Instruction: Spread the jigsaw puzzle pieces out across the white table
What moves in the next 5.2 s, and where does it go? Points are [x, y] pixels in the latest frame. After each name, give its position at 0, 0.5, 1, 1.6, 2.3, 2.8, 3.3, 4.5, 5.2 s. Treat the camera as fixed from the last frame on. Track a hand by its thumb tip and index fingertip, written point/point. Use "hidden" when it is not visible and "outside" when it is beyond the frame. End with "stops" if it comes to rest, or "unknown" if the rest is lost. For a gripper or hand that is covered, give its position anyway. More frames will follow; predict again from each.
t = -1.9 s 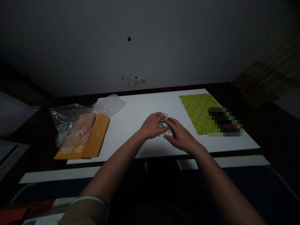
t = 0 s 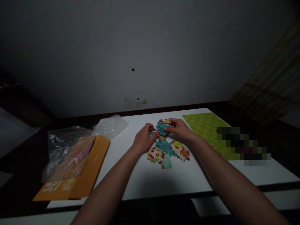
teal-backed jigsaw piece: [160, 128] [157, 130] [151, 127] [151, 128] [150, 129] [141, 128] stops
teal-backed jigsaw piece: hidden hidden [170, 121] [167, 125] [162, 125] [154, 125] stops
left hand: [158, 134]/[155, 130] [156, 134]/[154, 128] [151, 130]/[148, 124] [150, 130]/[150, 125] [151, 129]/[149, 126] [139, 127]/[138, 125] [162, 139]/[161, 134] [164, 139]/[166, 140] [157, 133]/[160, 127]
right hand: [163, 130]/[163, 125] [159, 129]/[161, 129] [171, 119]/[171, 120] [171, 129]/[166, 126] [161, 125]/[162, 122] [156, 125]/[155, 123] [161, 139]/[158, 134] [170, 133]/[167, 134] [163, 133]/[163, 135]

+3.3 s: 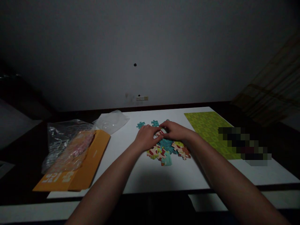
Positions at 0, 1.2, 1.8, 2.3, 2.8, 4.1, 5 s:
teal-backed jigsaw piece: hidden hidden hidden hidden [170, 121] [163, 114] [161, 118]
teal-backed jigsaw piece: hidden hidden hidden hidden [161, 140] [158, 140] [133, 134]
left hand: [163, 135]/[162, 131] [165, 135]/[167, 137] [158, 130]/[161, 124] [151, 126]/[153, 120] [164, 143]/[163, 139] [156, 143]/[164, 140] [132, 129]/[132, 131]
right hand: [162, 136]/[159, 130] [171, 131]/[168, 131] [164, 129]/[164, 132] [168, 129]/[167, 127] [173, 118]/[172, 117] [165, 113]/[164, 111] [172, 135]/[166, 131]

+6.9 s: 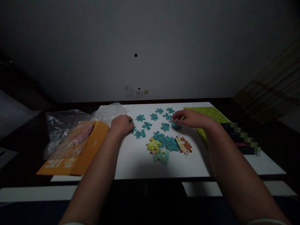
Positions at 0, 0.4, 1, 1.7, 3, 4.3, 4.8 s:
left hand: [133, 124]/[132, 122] [152, 135]/[153, 130] [157, 159]/[161, 152] [134, 142]/[137, 136] [116, 142]/[116, 138] [147, 146]/[149, 142] [164, 170]/[163, 157]
right hand: [174, 123]/[171, 121] [182, 144]/[179, 138] [187, 137]/[183, 134] [196, 141]/[188, 135] [182, 150]/[179, 141] [179, 144]/[175, 136] [179, 144]/[178, 140]

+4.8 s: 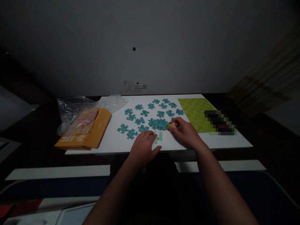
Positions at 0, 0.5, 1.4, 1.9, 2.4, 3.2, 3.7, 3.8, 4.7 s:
teal-backed jigsaw piece: [172, 126] [175, 123] [185, 129] stops
teal-backed jigsaw piece: [154, 137] [145, 132] [151, 135] [155, 137] stops
teal-backed jigsaw piece: hidden [158, 136] [155, 146] [142, 144] stops
teal-backed jigsaw piece: hidden hidden [174, 126] [174, 125] [171, 125] [172, 99] [167, 104] [167, 104] hidden
left hand: [158, 146]/[158, 137] [142, 129]/[144, 134] [157, 130]/[160, 123] [160, 125]/[162, 118] [151, 115]/[154, 108] [151, 111]/[149, 105] [151, 111]/[150, 106] [151, 112]/[150, 106] [142, 104]/[140, 102]
right hand: [171, 126]/[170, 123] [173, 123]/[172, 123] [160, 152]/[152, 151] [158, 134]/[156, 132] [173, 127]/[172, 122] [173, 99]/[170, 99] [171, 105]/[166, 103] stops

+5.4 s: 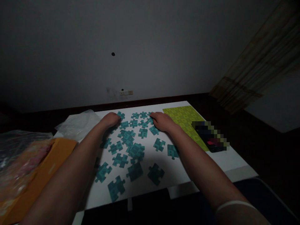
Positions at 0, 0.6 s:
left hand: [122, 119]/[119, 122] [137, 125]/[133, 117]
right hand: [154, 120]/[149, 116] [155, 115]/[151, 110]

